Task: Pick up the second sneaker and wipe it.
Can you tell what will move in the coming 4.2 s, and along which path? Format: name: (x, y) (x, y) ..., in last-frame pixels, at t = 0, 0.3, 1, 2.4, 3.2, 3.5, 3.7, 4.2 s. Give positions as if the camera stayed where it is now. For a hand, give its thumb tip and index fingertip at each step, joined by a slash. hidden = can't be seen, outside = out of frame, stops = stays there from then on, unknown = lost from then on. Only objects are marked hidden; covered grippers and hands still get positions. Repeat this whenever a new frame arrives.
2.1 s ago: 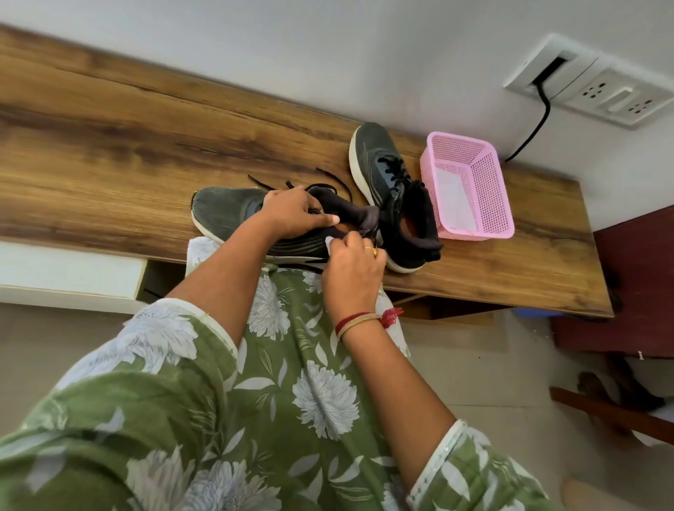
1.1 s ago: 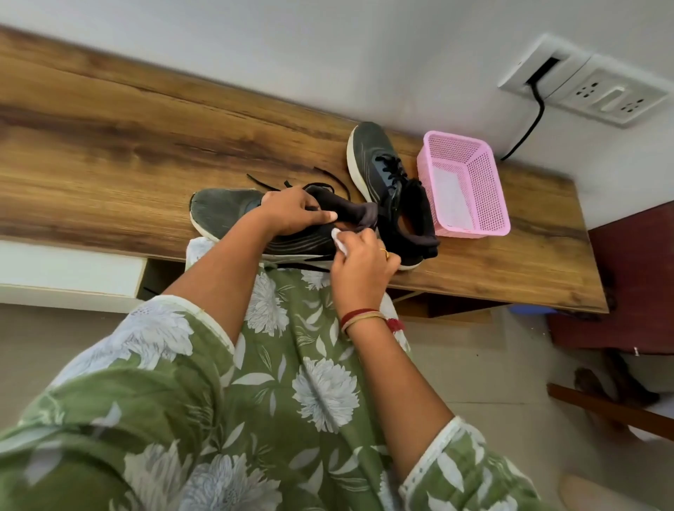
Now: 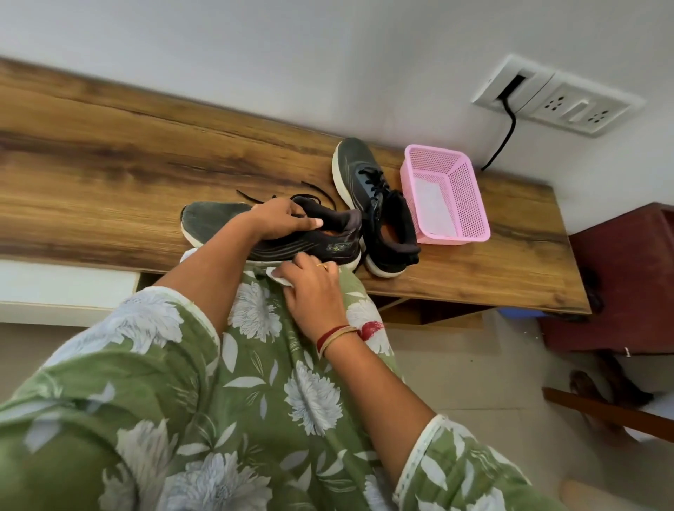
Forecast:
dark grey sneaker with white sole: (276, 238) (292, 231) (298, 259) (290, 259) stops
small white wipe: (277, 275) (361, 289) (385, 291) (358, 258) (350, 297) (346, 272) (359, 255) (353, 263)
left hand: (323, 222)/(304, 237) (334, 207)/(302, 215) (374, 226)/(351, 246) (364, 237)/(341, 263) (367, 234)/(343, 259) (372, 233)/(344, 258) stops
right hand: (290, 280)/(279, 274) (355, 284)/(350, 283) (381, 285)/(376, 281) (363, 263)/(354, 245) (356, 299)/(344, 286) (359, 282)/(348, 271) (372, 264)/(362, 248) (366, 269)/(356, 258)

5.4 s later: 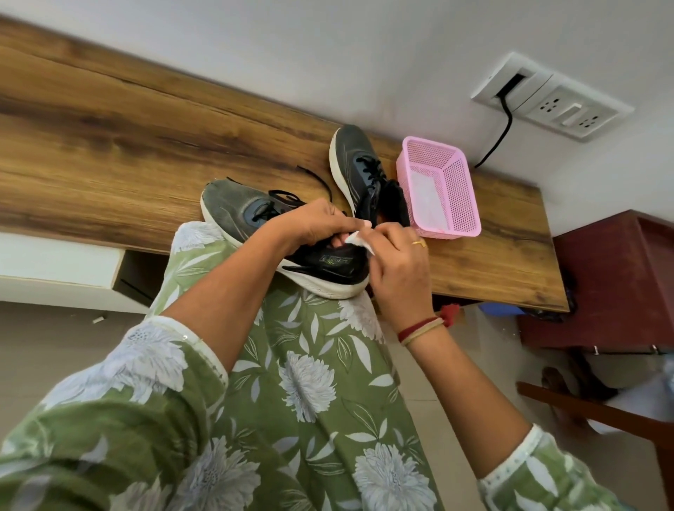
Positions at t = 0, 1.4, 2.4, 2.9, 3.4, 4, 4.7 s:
dark grey sneaker with white sole: (286, 242) (291, 243) (303, 255) (300, 256) stops
small white wipe: (359, 239) (399, 288) (397, 243) (388, 253) (395, 247) (377, 244) (353, 252)
left hand: (370, 223)/(347, 239) (336, 253)/(320, 241) (365, 223)/(331, 243) (357, 222)/(339, 248) (356, 221)/(344, 246) stops
right hand: (375, 243)/(365, 233) (407, 276)/(403, 274) (390, 242)/(397, 216) (386, 255)/(392, 243) (392, 247)/(394, 229) (382, 250)/(370, 238) (364, 260)/(349, 251)

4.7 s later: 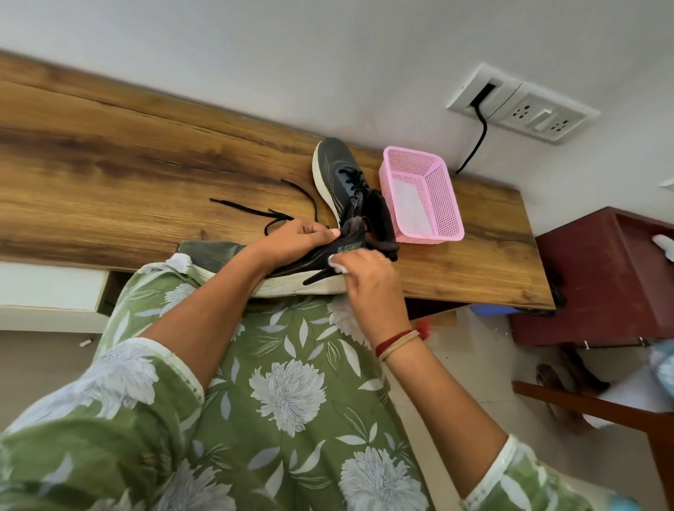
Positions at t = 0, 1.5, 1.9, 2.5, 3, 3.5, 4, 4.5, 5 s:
dark grey sneaker with white sole: (282, 268) (275, 258) (276, 258) (276, 257) (273, 263) (272, 256) stops
small white wipe: (337, 263) (355, 263) (356, 264) (324, 266) (309, 250) (326, 237) (372, 236) (329, 243) (291, 253)
left hand: (342, 232)/(328, 255) (322, 239)/(318, 228) (300, 227)/(310, 228) (289, 230)/(302, 231) (305, 252)/(306, 230) (306, 272)/(302, 227) (309, 272)/(305, 226) stops
right hand: (348, 270)/(334, 262) (357, 269)/(348, 250) (361, 272)/(349, 254) (338, 268)/(325, 256) (316, 251)/(307, 247) (336, 240)/(328, 233) (370, 239)/(362, 227) (339, 246)/(327, 236) (294, 253)/(279, 246)

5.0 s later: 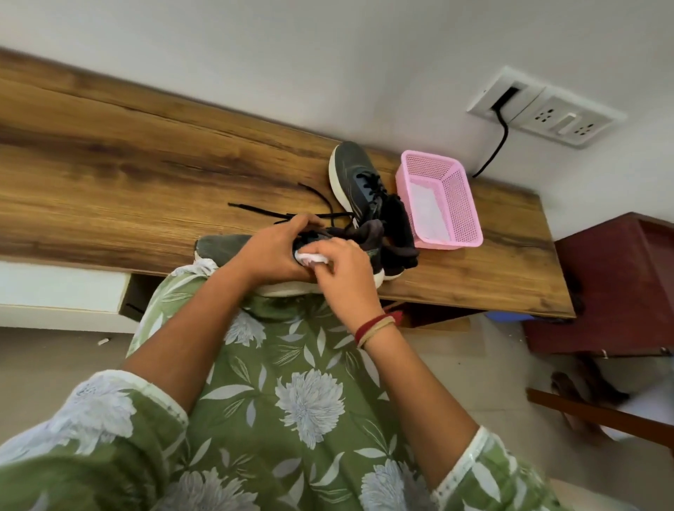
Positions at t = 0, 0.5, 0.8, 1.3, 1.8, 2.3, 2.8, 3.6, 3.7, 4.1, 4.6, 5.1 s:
dark grey sneaker with white sole: (290, 259) (294, 264) (296, 263) (293, 263) (297, 258) (297, 252) (298, 255) (303, 254) (303, 254) (301, 259) (263, 209) (258, 226)
small white wipe: (311, 258) (382, 273) (391, 260) (371, 262) (395, 291) (303, 273) (260, 240) (338, 296) (345, 305) (364, 305) (370, 285) (317, 182)
left hand: (327, 276)/(324, 227) (319, 248)/(324, 229) (317, 246)/(323, 229) (317, 245)/(321, 229) (292, 241)/(281, 217) (281, 253)/(281, 236) (265, 239)/(274, 230) (307, 263)/(312, 215) (314, 264)/(316, 218) (336, 262)/(321, 233) (257, 173)/(248, 184) (235, 180)/(240, 214)
right hand: (314, 259)/(299, 252) (376, 277)/(372, 266) (389, 264)/(384, 250) (372, 266)/(364, 249) (395, 289)/(389, 277) (309, 277)/(295, 252) (272, 246)/(251, 232) (336, 292)/(328, 280) (342, 300)/(336, 288) (361, 299)/(358, 288) (368, 283)/(367, 269) (317, 182)/(303, 166)

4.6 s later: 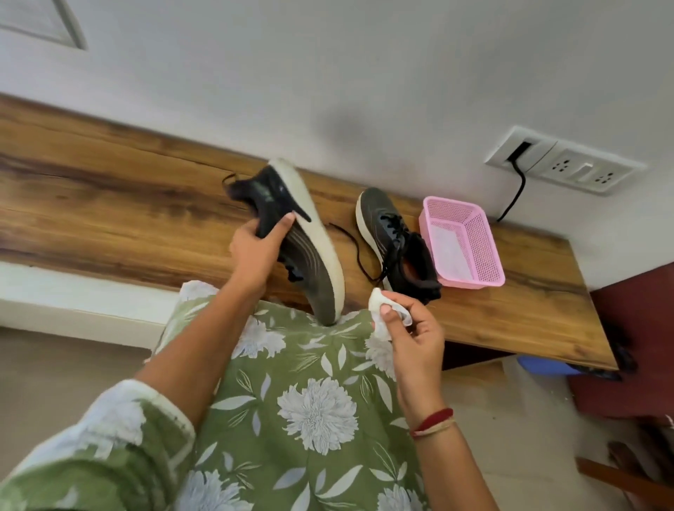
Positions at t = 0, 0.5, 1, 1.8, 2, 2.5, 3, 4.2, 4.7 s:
dark grey sneaker with white sole: (297, 242) (292, 256) (303, 251) (308, 254) (304, 254) (310, 253) (305, 255) (308, 268) (311, 267)
small white wipe: (385, 310) (343, 221) (283, 168) (305, 208) (315, 240) (296, 180) (319, 237) (321, 259) (338, 249)
left hand: (294, 213)/(286, 222) (276, 218)/(278, 246) (298, 212)/(291, 240) (300, 214)/(286, 248) (295, 215)/(286, 246) (297, 217)/(287, 248) (292, 218)/(285, 249) (296, 220)/(295, 249) (300, 221)/(295, 251)
right hand: (385, 309)/(383, 295) (343, 220)/(331, 207) (296, 159)/(274, 163) (324, 217)/(307, 210) (331, 250)/(310, 245) (313, 192)/(297, 182) (335, 256)/(319, 236) (339, 275)/(322, 257) (355, 255)/(337, 236)

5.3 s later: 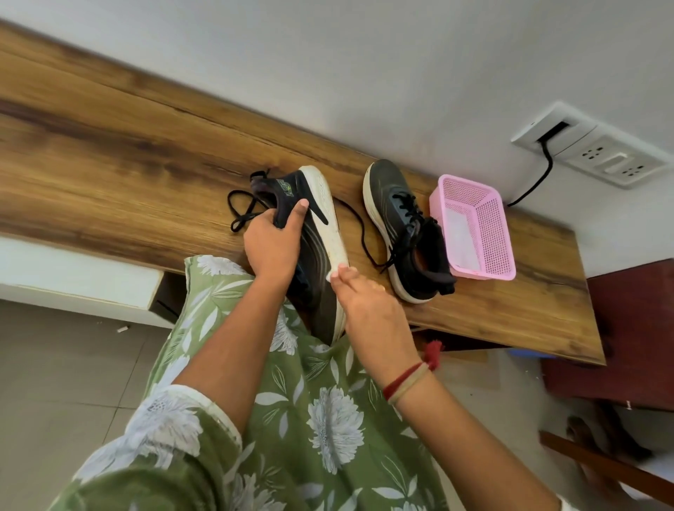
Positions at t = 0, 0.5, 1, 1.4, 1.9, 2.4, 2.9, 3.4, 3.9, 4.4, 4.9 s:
small white wipe: (333, 274) (314, 212) (341, 280) (333, 212) (344, 297) (333, 219) (332, 293) (321, 220) (329, 308) (318, 197) (331, 311)
left hand: (304, 197)/(294, 231) (301, 196)/(292, 231) (311, 203)/(293, 212) (313, 213)/(288, 211) (301, 218)/(278, 201) (311, 219)/(313, 204) (311, 218)/(321, 195) (297, 217)/(298, 188) (311, 218)/(313, 194) (309, 216)/(310, 190) (328, 218)/(310, 191)
right hand: (353, 312)/(336, 283) (330, 217)/(314, 202) (356, 306)/(335, 284) (348, 212)/(330, 199) (361, 305)/(337, 285) (338, 219)/(327, 209) (350, 316)/(328, 299) (327, 219)/(317, 217) (342, 331)/(321, 321) (324, 194)/(317, 188) (343, 341)/(330, 322)

